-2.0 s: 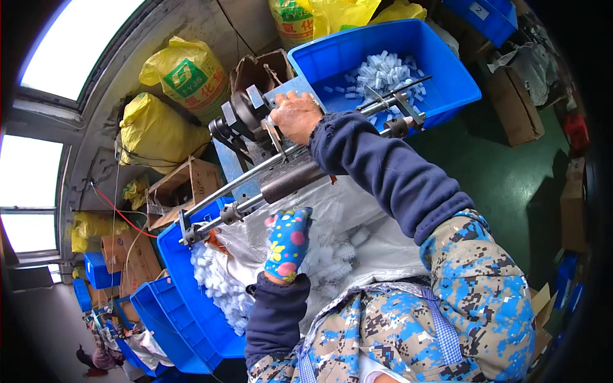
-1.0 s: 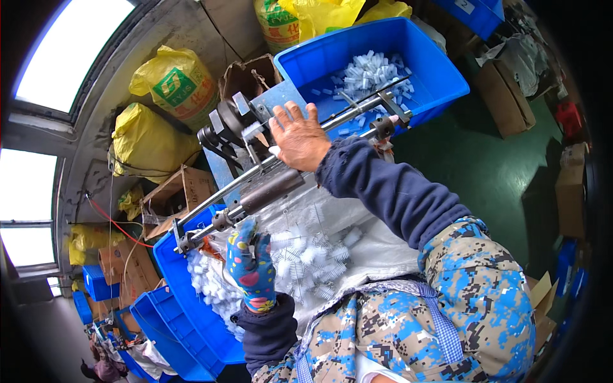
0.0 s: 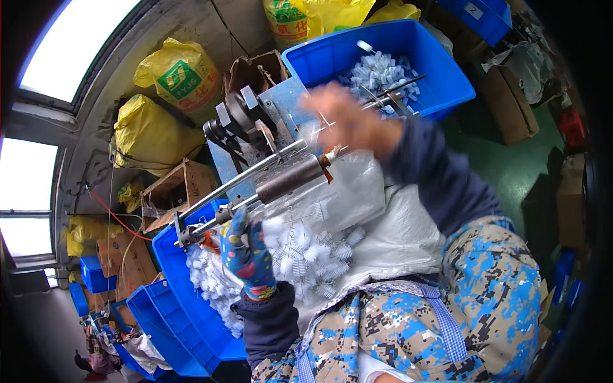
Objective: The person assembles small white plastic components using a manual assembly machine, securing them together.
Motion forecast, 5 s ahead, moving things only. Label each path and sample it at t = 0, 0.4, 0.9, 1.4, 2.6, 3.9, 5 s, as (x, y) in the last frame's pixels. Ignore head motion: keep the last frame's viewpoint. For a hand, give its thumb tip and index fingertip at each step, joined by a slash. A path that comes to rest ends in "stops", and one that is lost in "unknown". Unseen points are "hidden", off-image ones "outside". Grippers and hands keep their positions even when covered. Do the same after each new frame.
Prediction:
small white bristle brush on wire: hidden (288, 128) hidden hidden hidden (278, 106) hidden
left hand: (253, 225)/(241, 211) (301, 218)/(296, 207) (274, 231)/(269, 226) (279, 237)/(271, 229) (283, 240)/(276, 231) (268, 232)/(261, 224) (295, 227)/(297, 214)
right hand: (309, 134)/(303, 112) (298, 132)/(300, 129) (280, 125)/(276, 119) (279, 124)/(275, 120) (274, 123)/(273, 122) (313, 94)/(308, 93) (280, 124)/(275, 120)

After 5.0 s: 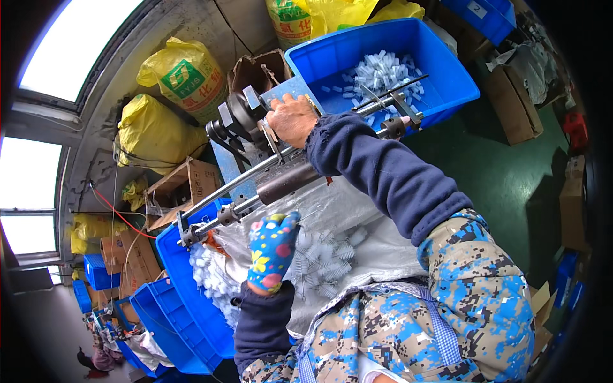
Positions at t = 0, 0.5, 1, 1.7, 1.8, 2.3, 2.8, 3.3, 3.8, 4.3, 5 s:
sliding metal carriage with cylindrical sleeve: (289, 183) (289, 183) (268, 195) (290, 182) (290, 182) (290, 182) (290, 182) (290, 182) (265, 197) (290, 183) (290, 183)
small white bristle brush on wire: hidden hidden (254, 131) (318, 59) (329, 49) hidden hidden hidden hidden hidden hidden
small white bristle brush on wire: hidden hidden hidden hidden hidden (269, 135) (271, 125) (273, 118) (273, 118) hidden hidden
left hand: (295, 229)/(297, 216) (287, 243)/(286, 228) (278, 244)/(280, 230) (252, 249)/(255, 230) (250, 250)/(251, 234) (291, 262)/(287, 245) (255, 257)/(250, 244) (259, 267)/(254, 252) (266, 260)/(261, 248) (258, 256)/(254, 244) (278, 243)/(278, 231)
right hand: (279, 126)/(275, 121) (275, 124)/(274, 122) (279, 142)/(272, 119) (320, 85)/(317, 85) (349, 59)/(346, 54) (284, 139)/(282, 138) (277, 126)/(275, 122) (298, 128)/(294, 105) (279, 149)/(273, 122) (316, 84)/(313, 82) (270, 125)/(274, 122)

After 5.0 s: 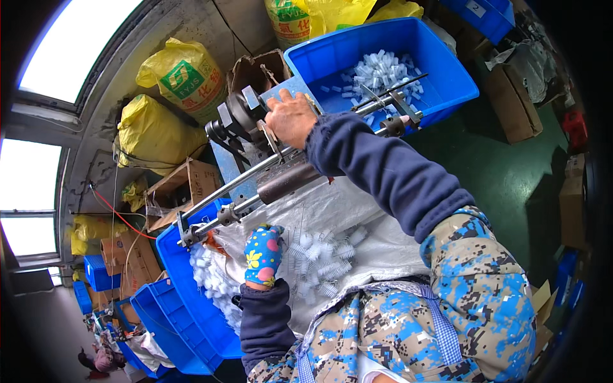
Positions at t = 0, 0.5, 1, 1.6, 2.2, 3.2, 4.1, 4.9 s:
left hand: (279, 242)/(279, 230) (256, 250)/(245, 234) (269, 253)/(256, 235) (270, 248)/(257, 230) (265, 247)/(252, 230) (317, 261)/(325, 233) (289, 256)/(285, 234) (293, 252)/(284, 232)
right hand: (272, 124)/(276, 121) (277, 123)/(276, 122) (275, 125)/(275, 122) (294, 136)/(292, 109) (306, 111)/(299, 95) (279, 123)/(276, 118) stops

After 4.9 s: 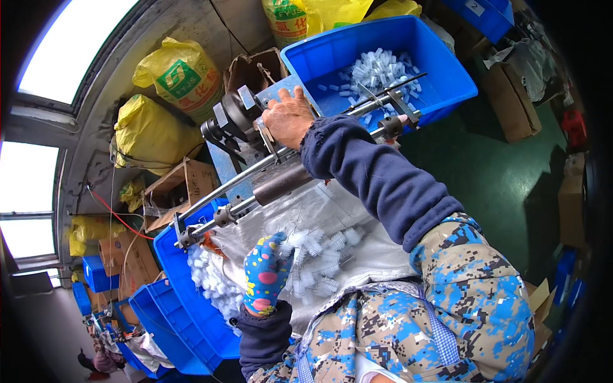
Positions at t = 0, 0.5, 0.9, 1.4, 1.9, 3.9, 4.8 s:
sliding metal carriage with cylindrical sleeve: (285, 184) (270, 191) (288, 181) stops
small white bristle brush on wire: hidden (263, 124) (263, 124) (328, 46) hidden hidden hidden
left hand: (291, 253)/(282, 233) (289, 257)/(285, 231) (283, 257)/(262, 224) (290, 248)/(251, 214) (304, 248)/(283, 214) (271, 249)/(263, 230) (285, 249)/(280, 233)
right hand: (274, 123)/(271, 120) (278, 145)/(274, 117) (298, 130)/(292, 106) (337, 55)/(339, 51) (312, 178)/(305, 188) (298, 124)/(292, 108) (296, 138)/(290, 134)

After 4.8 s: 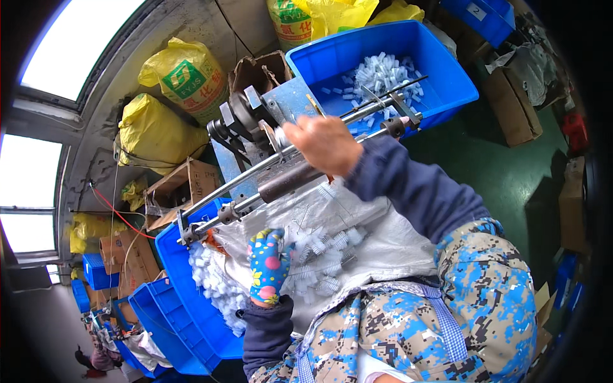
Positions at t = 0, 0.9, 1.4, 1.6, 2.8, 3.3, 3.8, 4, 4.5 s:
sliding metal carriage with cylindrical sleeve: (290, 181) (290, 181) (286, 183) (262, 196) (293, 179) (293, 179) (293, 179) (295, 178) (261, 196)
small white bristle brush on wire: (282, 136) (272, 125) (267, 121) (267, 121) hidden hidden hidden hidden hidden
small white bristle brush on wire: hidden hidden hidden hidden (291, 127) (270, 119) (274, 118) stops
left hand: (287, 248)/(282, 231) (285, 246)/(282, 230) (285, 241)/(283, 228) (283, 246)/(286, 232) (327, 219)/(334, 198) (313, 227)/(317, 223) (272, 244)/(266, 234) (256, 252)/(249, 240) (259, 254)/(253, 235)
right hand: (301, 137)/(295, 134) (279, 125)/(279, 121) (294, 137)/(291, 109) (278, 141)/(270, 118) (313, 133)/(305, 129) (286, 123)/(284, 119) (281, 123)/(279, 122) (290, 121)/(290, 99) (275, 142)/(269, 119)

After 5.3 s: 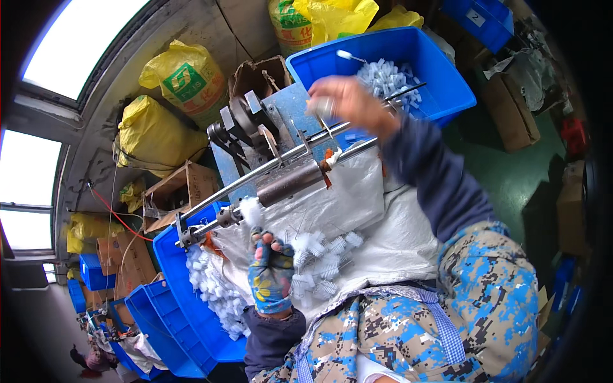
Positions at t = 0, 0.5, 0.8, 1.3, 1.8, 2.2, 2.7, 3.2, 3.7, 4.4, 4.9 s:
sliding metal carriage with cylindrical sleeve: (289, 185) (289, 185) (289, 185) (289, 185) (284, 188) (258, 202) (290, 185) stops
small white bristle brush on wire: (251, 211) hidden hidden hidden (267, 127) (267, 127) (267, 127) (351, 50) hidden hidden hidden
small white bristle brush on wire: hidden hidden (301, 250) (297, 247) (295, 240) (295, 238) (280, 238) (269, 239) hidden hidden hidden
left hand: (259, 249)/(255, 236) (302, 256)/(304, 231) (290, 255)/(289, 238) (288, 258)/(282, 245) (280, 249)/(284, 234) (286, 247)/(284, 235) (271, 249)/(268, 238) (259, 253)/(254, 241) (309, 253)/(313, 239) (280, 245)/(283, 240) (287, 248)/(288, 234)
right hand: (309, 105)/(309, 101) (282, 128)/(278, 120) (281, 131)/(277, 125) (279, 129)/(275, 126) (291, 145)/(289, 115) (267, 152)/(264, 125) (305, 111)/(301, 101) (331, 85)/(332, 68) (278, 130)/(276, 127) stops

